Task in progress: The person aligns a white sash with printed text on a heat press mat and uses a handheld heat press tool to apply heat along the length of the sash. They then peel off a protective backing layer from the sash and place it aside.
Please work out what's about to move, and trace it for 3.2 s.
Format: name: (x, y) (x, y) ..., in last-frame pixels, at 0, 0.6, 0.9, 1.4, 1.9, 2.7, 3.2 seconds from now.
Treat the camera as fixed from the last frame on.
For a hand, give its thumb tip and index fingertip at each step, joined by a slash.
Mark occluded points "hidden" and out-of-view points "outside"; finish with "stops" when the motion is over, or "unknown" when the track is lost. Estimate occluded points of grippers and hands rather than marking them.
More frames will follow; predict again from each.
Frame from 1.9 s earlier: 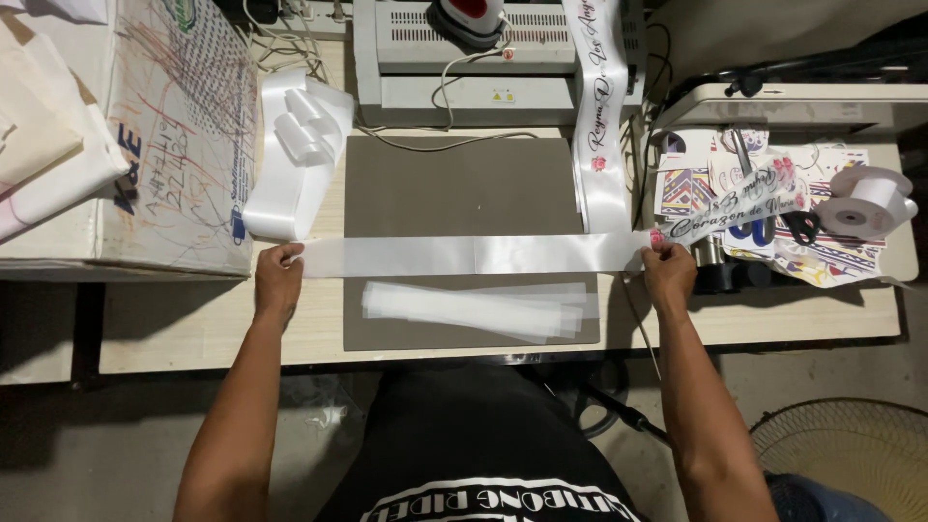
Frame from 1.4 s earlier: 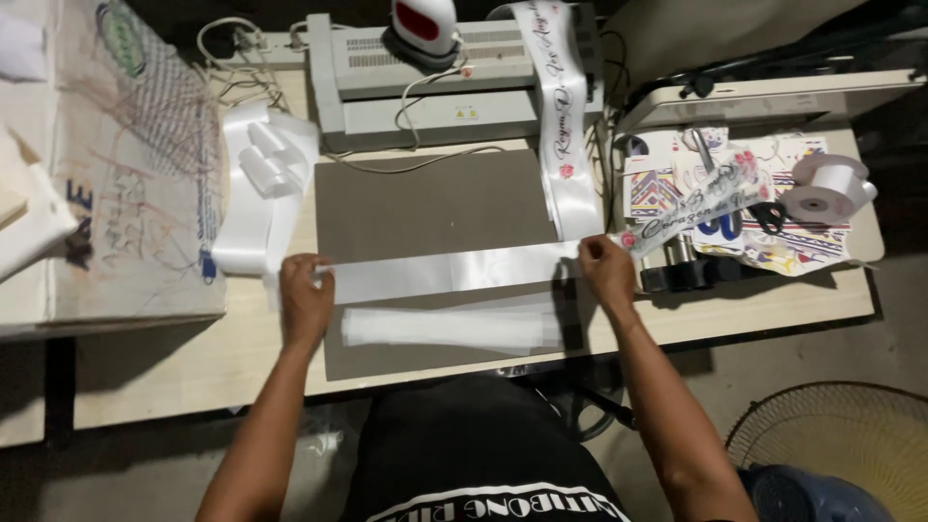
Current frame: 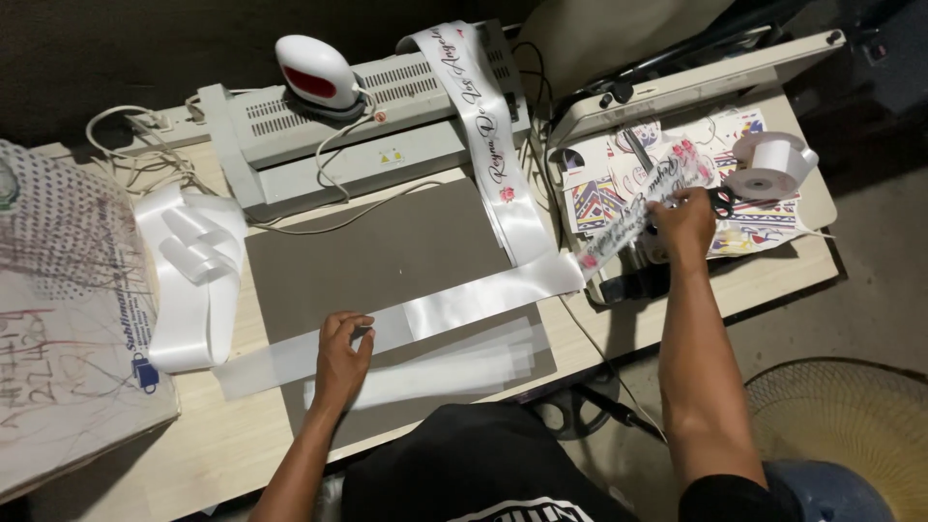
"Corazon de Maria" transfer film strip: (642, 216) (641, 209) (604, 214) (440, 287) (433, 297) (403, 305) (403, 313)
left hand: (372, 334)/(370, 325) (375, 334)/(374, 323) (370, 335)/(366, 323) (417, 320)/(412, 312) (358, 343)/(358, 335) (301, 330)/(304, 326) (308, 338)/(306, 341)
right hand: (649, 206)/(681, 197) (665, 188)/(669, 179) (615, 195)/(621, 185) (472, 259)/(480, 245) (504, 250)/(514, 234) (501, 270)/(501, 269) (490, 280)/(491, 283)

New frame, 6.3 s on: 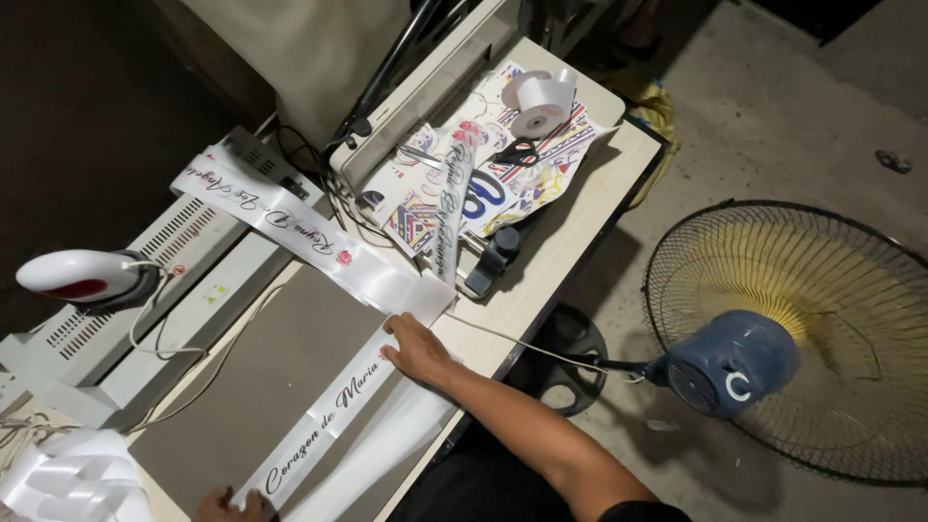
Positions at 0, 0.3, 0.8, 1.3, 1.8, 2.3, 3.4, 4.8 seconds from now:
bunch of printed transfer film strips: (454, 203) (454, 203) (463, 200) (463, 196) (468, 190) (479, 192) (498, 210) (496, 205)
left hand: (254, 479)/(226, 479) (317, 388)/(304, 378) (445, 263)/(438, 236) (444, 245)/(446, 221) (444, 243)/(447, 219) (448, 216)/(447, 200) (501, 188)/(509, 184) (484, 195)/(490, 185)
right hand: (383, 349)/(388, 329) (437, 275)/(444, 256) (446, 247)/(459, 221) (447, 245)/(457, 223) (450, 232)/(459, 216) (463, 217)/(464, 197) (526, 215)/(519, 219) (527, 200)/(528, 207)

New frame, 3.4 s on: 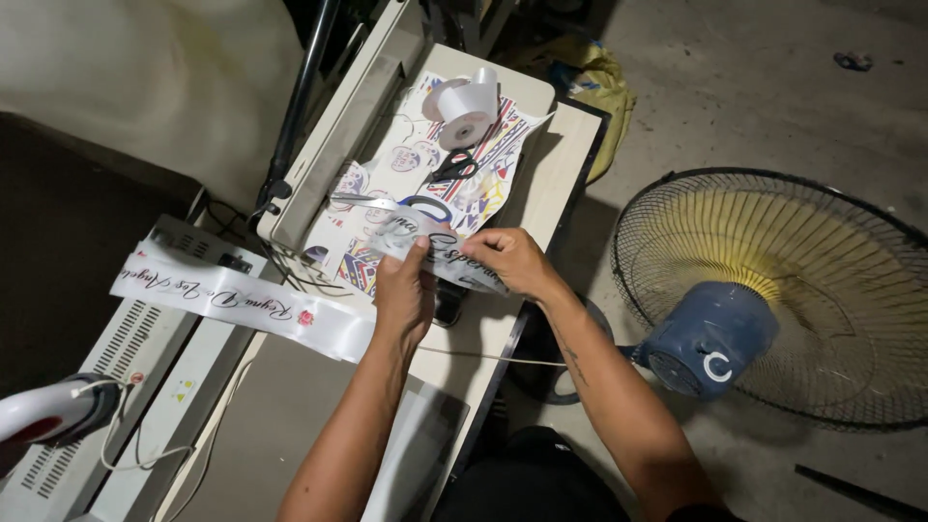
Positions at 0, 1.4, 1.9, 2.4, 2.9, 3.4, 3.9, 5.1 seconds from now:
bunch of printed transfer film strips: (439, 248) (433, 246) (417, 247) (424, 251) (417, 260) (420, 259) (420, 254) (410, 277)
left hand: (426, 239)/(437, 227) (413, 248)/(418, 232) (416, 251)/(412, 232) (402, 258)/(417, 244) (406, 257)/(408, 241) (403, 265)/(407, 247) (413, 257)/(408, 242) (380, 259)/(388, 241)
right hand: (466, 250)/(461, 253) (459, 239)/(464, 242) (442, 258)/(444, 247) (443, 244)/(441, 237) (435, 259)/(442, 253) (439, 246)/(432, 241) (436, 256)/(430, 235) (429, 307)/(428, 282)

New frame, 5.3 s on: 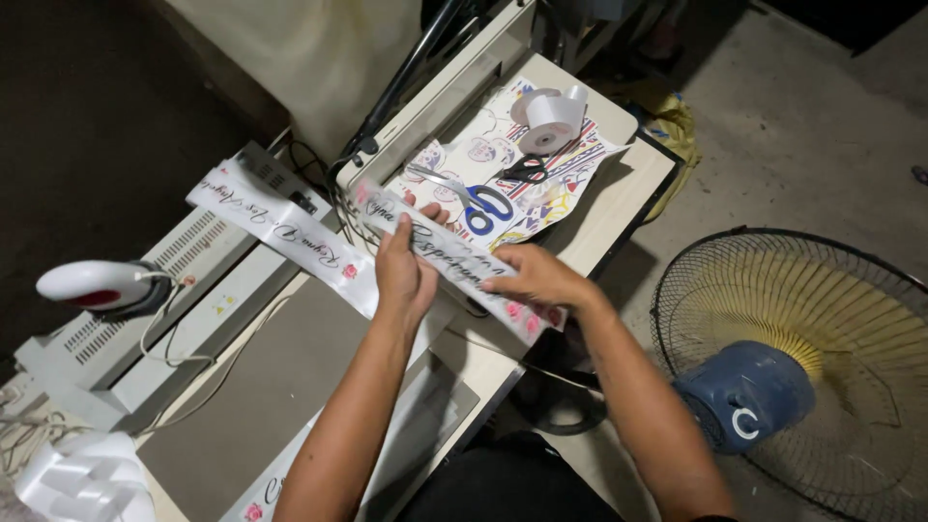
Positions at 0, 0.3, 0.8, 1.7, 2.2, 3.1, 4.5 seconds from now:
bunch of printed transfer film strips: (455, 260) (427, 248) (441, 226) (469, 218) (436, 196) stops
left hand: (403, 216)/(414, 196) (368, 233)/(386, 217) (384, 247)/(395, 243) (416, 252)/(432, 254) (291, 430)/(290, 421) outside/(256, 512) outside/(260, 511)
right hand: (485, 288)/(484, 280) (509, 262)/(506, 254) (528, 192)/(533, 186) (514, 198)/(511, 175) (382, 385)/(374, 372) (356, 430)/(347, 389) (369, 431)/(355, 392)

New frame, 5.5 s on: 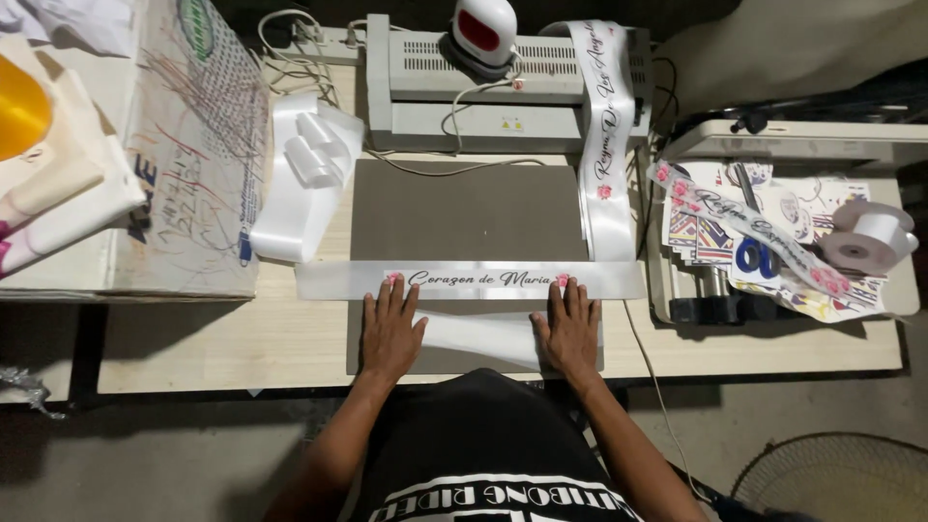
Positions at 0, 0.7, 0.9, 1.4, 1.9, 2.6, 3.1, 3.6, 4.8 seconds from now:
left hand: (426, 321)/(414, 286) (424, 321)/(408, 286) (423, 321)/(408, 287) (422, 320)/(407, 287) (413, 316)/(392, 284) stops

